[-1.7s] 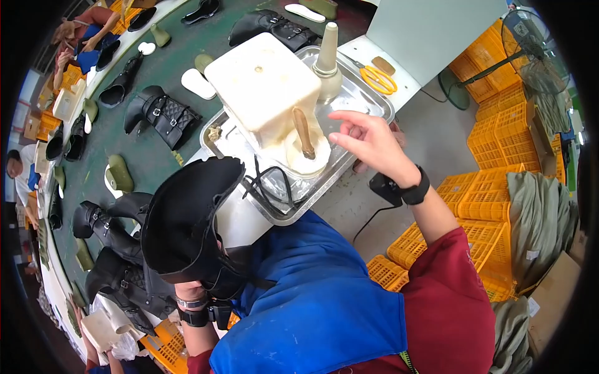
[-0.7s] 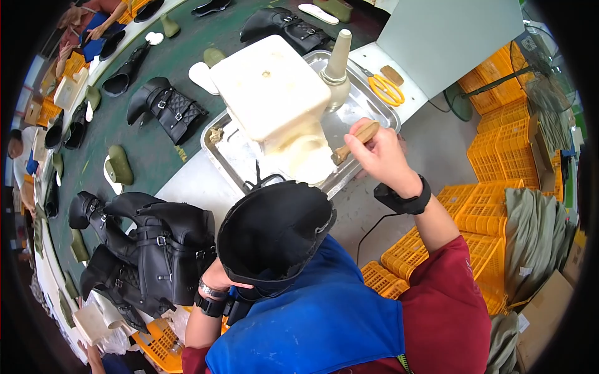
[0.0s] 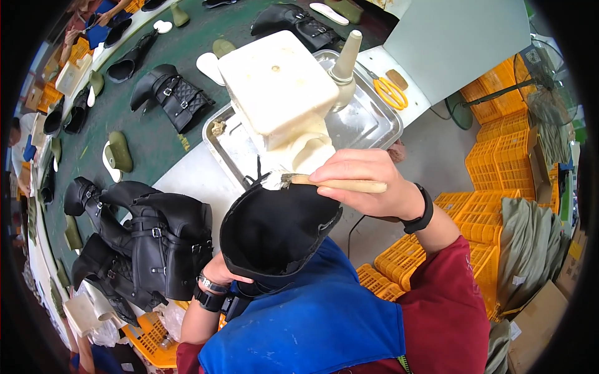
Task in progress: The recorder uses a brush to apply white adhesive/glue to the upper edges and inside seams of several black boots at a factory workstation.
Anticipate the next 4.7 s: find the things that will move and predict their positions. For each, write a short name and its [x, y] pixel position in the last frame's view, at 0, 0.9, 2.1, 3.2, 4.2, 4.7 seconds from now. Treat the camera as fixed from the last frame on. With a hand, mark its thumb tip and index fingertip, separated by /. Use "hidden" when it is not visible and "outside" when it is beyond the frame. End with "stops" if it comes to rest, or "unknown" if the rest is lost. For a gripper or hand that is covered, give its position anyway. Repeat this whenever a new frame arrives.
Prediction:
wooden-handled glue brush: [328, 182] [323, 156] [320, 156] [263, 167] [258, 148] [344, 156]
black buckled boot upper: [279, 234] [271, 236] [259, 223] [195, 216] [156, 217] [122, 260]
left hand: [253, 286]/[257, 216] [260, 270]/[237, 226] [246, 267]/[218, 233] [200, 262]/[175, 247] [174, 262]/[140, 248] [140, 293]/[120, 249]
right hand: [324, 192]/[319, 181] [316, 162]/[313, 156] [309, 159]/[311, 159] [252, 165]/[255, 162] [259, 130]/[248, 132] [346, 146]/[341, 151]

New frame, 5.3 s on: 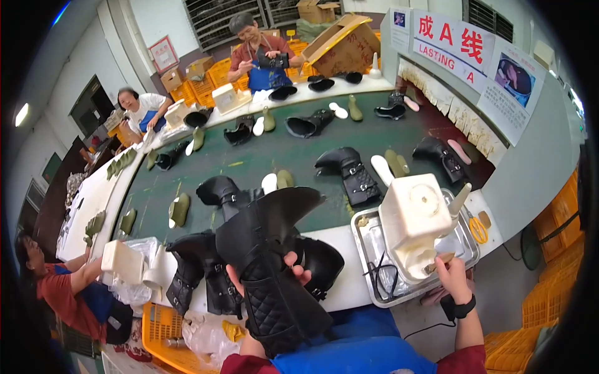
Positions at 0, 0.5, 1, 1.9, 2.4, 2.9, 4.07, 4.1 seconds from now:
wooden-handled glue brush: [440, 262] [454, 260] [467, 245] [432, 258] [422, 260] [437, 238] [389, 276] [392, 278]
black buckled boot upper: [271, 271] [327, 238] [370, 260] [366, 256] [356, 247] [353, 252] [354, 291] [356, 289]
left hand: [225, 264]/[283, 240] [343, 284]/[288, 236] [366, 301]/[359, 264] [354, 292]/[368, 266] [345, 280]/[359, 263] [350, 293]/[342, 257] [335, 317]/[349, 282] [339, 319]/[353, 283]
right hand: [439, 260]/[439, 261] [452, 257]/[450, 265] [470, 240]/[462, 241] [426, 258]/[425, 261] [415, 261]/[414, 260] [433, 236]/[428, 234] [383, 274]/[383, 277] [386, 274]/[385, 277]

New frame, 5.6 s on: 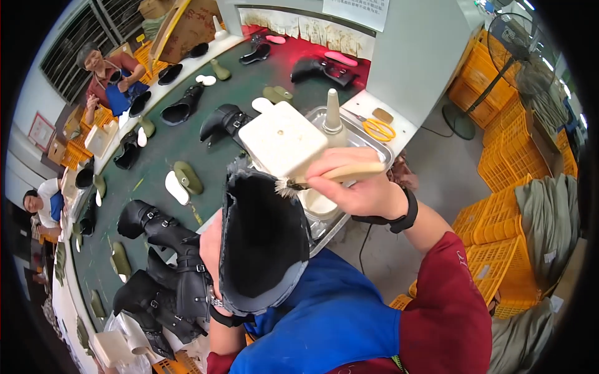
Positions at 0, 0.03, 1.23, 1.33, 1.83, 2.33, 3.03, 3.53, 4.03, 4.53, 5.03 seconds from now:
wooden-handled glue brush: [332, 176] [332, 179] [334, 217] [334, 214] [338, 167] [318, 181] [314, 153] [329, 188] [288, 247] [276, 256] [281, 245]
black buckled boot upper: [265, 238] [266, 240] [257, 216] [257, 217] [271, 228] [262, 227] [247, 244] [228, 236] [231, 221] [238, 200] [114, 303]
left hand: [245, 228]/[236, 210] [246, 228]/[236, 210] [218, 216]/[208, 193] [217, 217]/[208, 193] [241, 219]/[225, 200] [259, 243]/[253, 223] [262, 276]/[259, 257] [241, 270]/[230, 249] [214, 259]/[197, 229] [228, 297]/[222, 274] [118, 352]/[116, 346]
right hand: [320, 179]/[318, 175] [316, 184]/[316, 181] [325, 221]/[321, 223] [327, 216]/[323, 220] [324, 168]/[321, 168] [299, 186]/[301, 178] [307, 146]/[300, 158] [317, 183]/[313, 192] [272, 259]/[270, 243] [258, 270]/[245, 252] [263, 252]/[254, 242]

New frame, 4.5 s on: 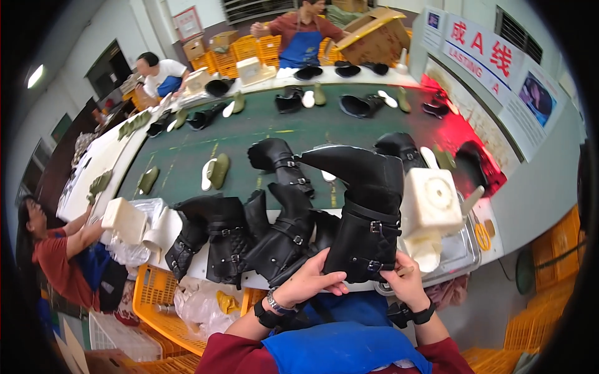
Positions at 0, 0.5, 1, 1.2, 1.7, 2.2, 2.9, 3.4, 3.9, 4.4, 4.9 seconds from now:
wooden-handled glue brush: [402, 271] [408, 266] [399, 275] [400, 275] [420, 281] [441, 292] [418, 273] [451, 254] [446, 256] [447, 261] [448, 250]
black buckled boot upper: [367, 210] [181, 191] [165, 166] [180, 169] stops
black buckled boot upper: [323, 238] [323, 238] [323, 238] [323, 238] [323, 238] [327, 255] [379, 245] [339, 222] [328, 256] [345, 270] [371, 290]
left hand: [345, 275]/[348, 255] [164, 233]/[166, 225] [147, 175]/[147, 176] [144, 179]/[145, 185] [278, 272]/[268, 235] [324, 266]/[324, 229] [365, 296]/[367, 261] [341, 260]/[338, 232] [297, 281]/[315, 260] [320, 290]/[335, 263] [337, 304]/[350, 270]
right hand: [381, 272]/[380, 253] [392, 262]/[388, 251] [385, 268]/[382, 262] [385, 268]/[383, 263] [403, 272]/[405, 276] [428, 278]/[430, 280] [406, 268]/[404, 275] [446, 243]/[434, 241] [441, 253]/[437, 253] [441, 259]/[440, 260] [441, 248]/[438, 243]

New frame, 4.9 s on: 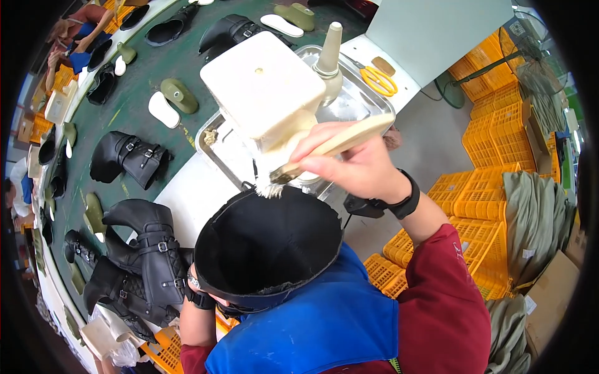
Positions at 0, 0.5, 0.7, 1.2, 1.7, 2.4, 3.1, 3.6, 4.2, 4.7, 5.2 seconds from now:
wooden-handled glue brush: [326, 151] [335, 146] [325, 134] [316, 106] [307, 125] [310, 126] [309, 147] [307, 177] [295, 186] [337, 148] [280, 216]
black buckled boot upper: [268, 248] [251, 254] [261, 256] [261, 255] [251, 268] [258, 250] [256, 234] [228, 220] [216, 219] [189, 234] [184, 275]
left hand: [246, 290]/[232, 236] [250, 303]/[227, 246] [250, 302]/[224, 242] [251, 293]/[244, 258] [251, 298]/[248, 262] [255, 295]/[242, 269] [258, 273]/[236, 250] [235, 262]/[210, 240] [224, 259]/[205, 240] [213, 269]/[181, 231] [165, 266]/[183, 229]
right hand: [309, 158]/[300, 151] [313, 158]/[308, 158] [305, 148]/[301, 146] [291, 121]/[283, 124] [286, 142]/[277, 141] [288, 144]/[278, 133] [289, 160]/[289, 154] [289, 189]/[290, 187] [275, 195]/[276, 193] [321, 149]/[317, 149] [279, 215]/[278, 209]

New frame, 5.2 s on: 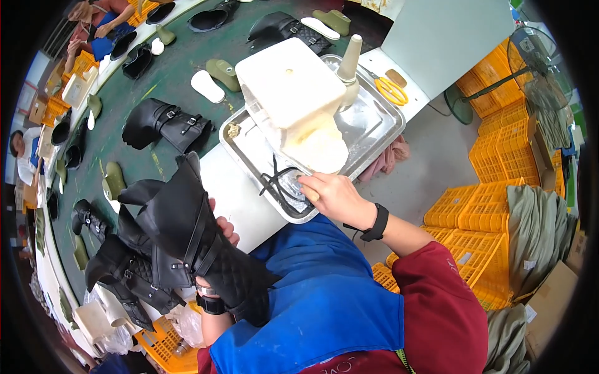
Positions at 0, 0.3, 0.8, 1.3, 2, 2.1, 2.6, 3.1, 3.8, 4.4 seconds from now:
wooden-handled glue brush: [310, 192] [328, 176] [357, 150] [334, 127] [294, 176] [295, 173] [297, 159] [293, 186] [297, 195] [295, 208]
black buckled boot upper: [206, 243] [193, 216] [207, 199] [243, 215] [252, 220] [249, 219] [242, 219] [246, 232] [224, 229] [218, 226]
left hand: [192, 226]/[211, 199] [194, 237]/[204, 206] [248, 227]/[233, 210] [265, 244]/[255, 230] [245, 246]/[234, 225] [245, 245]/[233, 224] [256, 251]/[246, 229] [210, 233]/[202, 208] [194, 222]/[177, 204] [188, 222]/[176, 203]
right hand: [308, 190]/[308, 185] [326, 178]/[323, 177] [349, 153]/[350, 153] [325, 125]/[312, 129] [288, 187]/[290, 183] [285, 188]/[288, 182] [277, 168]/[270, 158] [280, 195]/[279, 192] [297, 187]/[286, 193] [294, 201]/[286, 207]

